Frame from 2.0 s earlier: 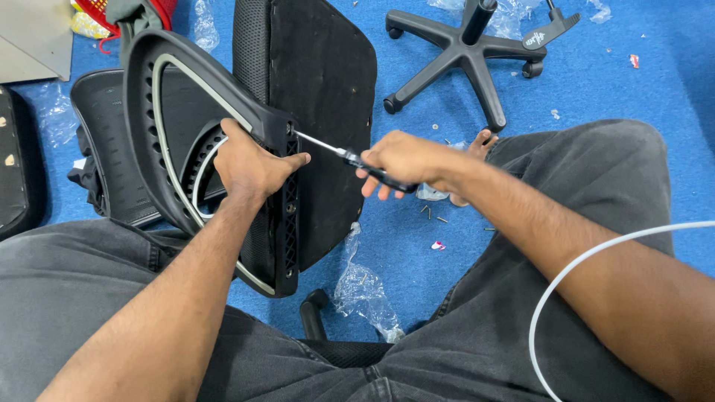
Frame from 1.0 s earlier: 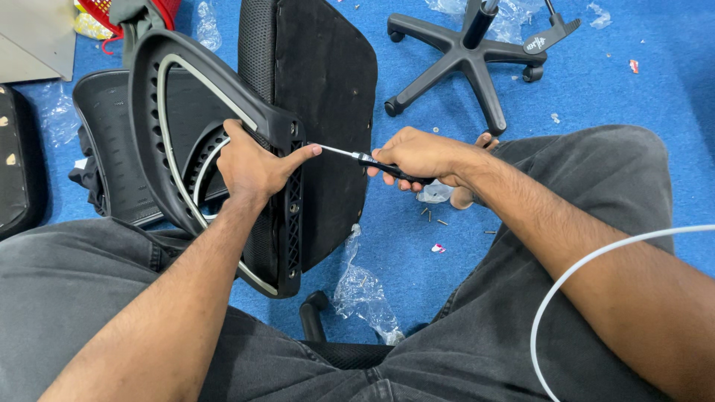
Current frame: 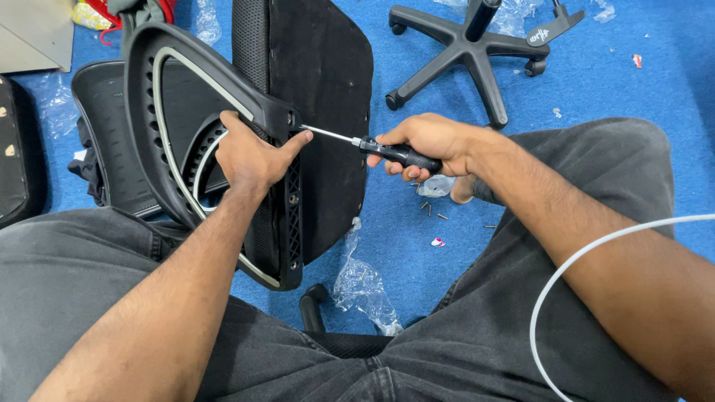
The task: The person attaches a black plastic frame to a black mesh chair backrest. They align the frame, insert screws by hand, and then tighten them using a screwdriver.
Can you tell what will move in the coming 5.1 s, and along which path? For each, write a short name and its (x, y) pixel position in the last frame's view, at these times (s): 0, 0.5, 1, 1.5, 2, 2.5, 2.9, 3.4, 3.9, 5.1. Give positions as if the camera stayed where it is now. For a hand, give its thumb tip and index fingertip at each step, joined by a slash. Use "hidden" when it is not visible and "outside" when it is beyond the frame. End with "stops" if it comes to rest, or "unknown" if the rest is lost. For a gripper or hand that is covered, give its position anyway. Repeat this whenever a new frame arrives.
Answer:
black-handled screwdriver: (373, 146) (380, 145) (379, 147) (379, 148) (378, 148) (378, 152) (382, 152) (381, 148) (394, 142) (390, 128)
black plastic loop frame with silver trim: (212, 143) (212, 145) (213, 145) (213, 145) (211, 145) (210, 149) (216, 147) (212, 151) (217, 149) (212, 158)
black mesh-covered chair cushion: (308, 112) (308, 113) (308, 111) (308, 111) (306, 112) (303, 113) (306, 115) (302, 115) (305, 110) (293, 115)
left hand: (308, 138)/(244, 122) (307, 133)/(242, 122) (308, 136)/(242, 123) (318, 142)/(244, 124) (306, 129)/(240, 124) (303, 132)/(237, 124) (305, 135)/(245, 103) (305, 139)/(308, 119) (315, 147)/(310, 144) (304, 138)/(252, 124)
right hand: (380, 137)/(376, 164) (389, 135)/(385, 162) (388, 137)/(384, 164) (387, 138)/(384, 165) (385, 139)/(383, 165) (386, 150)/(386, 167) (391, 159)/(392, 165) (391, 157)/(391, 151) (404, 151)/(404, 150) (397, 131)/(398, 142)

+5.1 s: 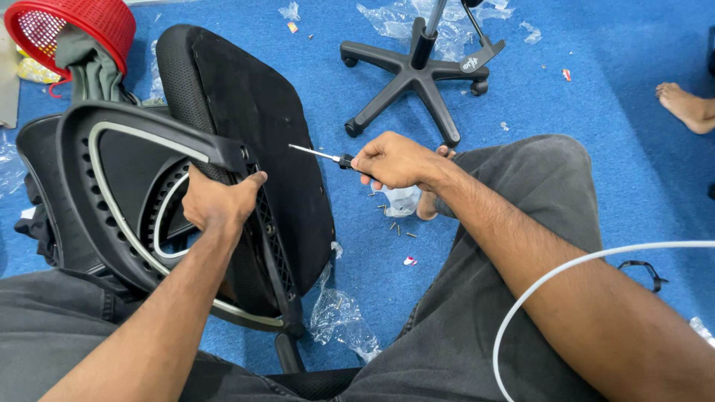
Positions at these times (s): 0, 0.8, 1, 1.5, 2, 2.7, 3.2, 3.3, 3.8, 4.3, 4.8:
black-handled screwdriver: (346, 162) (345, 160) (342, 168) (347, 152) (346, 153) (299, 172) (298, 172) (298, 171) (303, 174) (308, 170) (307, 183)
black plastic loop frame with silver trim: (171, 207) (181, 191) (187, 180) (177, 187) (168, 191) (174, 193) (171, 190) (170, 189) (171, 189) (175, 191) (168, 191)
black mesh-covered chair cushion: (252, 156) (280, 152) (285, 141) (274, 149) (272, 152) (276, 153) (273, 151) (271, 151) (270, 150) (272, 152) (277, 151)
left hand: (264, 178)/(211, 169) (267, 196)/(223, 161) (282, 180)/(217, 156) (273, 188)/(203, 165) (257, 193)/(193, 166) (263, 196)/(198, 163) (262, 192)/(201, 154) (261, 190)/(199, 154) (262, 190)/(203, 152) (265, 192)/(201, 156) (261, 196)/(210, 158)
right hand: (353, 164)/(356, 174) (346, 169)/(363, 180) (351, 174)/(362, 180) (355, 164)/(373, 171) (357, 160)/(369, 155) (312, 178)/(311, 166) (318, 188)/(308, 165) (315, 186)/(307, 165) (317, 178)/(314, 181) (322, 176)/(316, 161) (316, 182)/(314, 191)

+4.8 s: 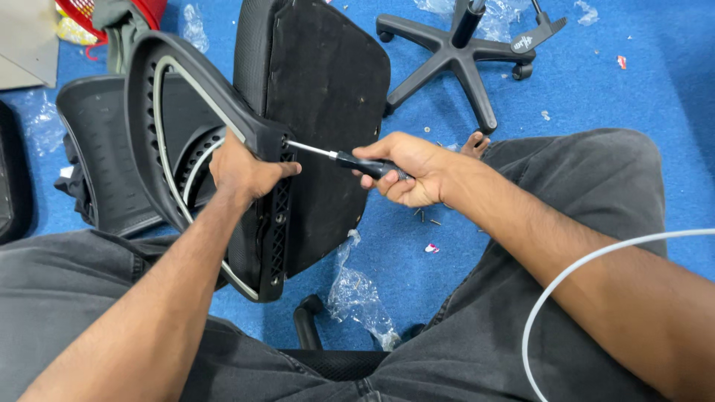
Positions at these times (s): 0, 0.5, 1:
right hand: (356, 158)/(353, 168) (359, 152)/(360, 169) (363, 160)/(368, 154)

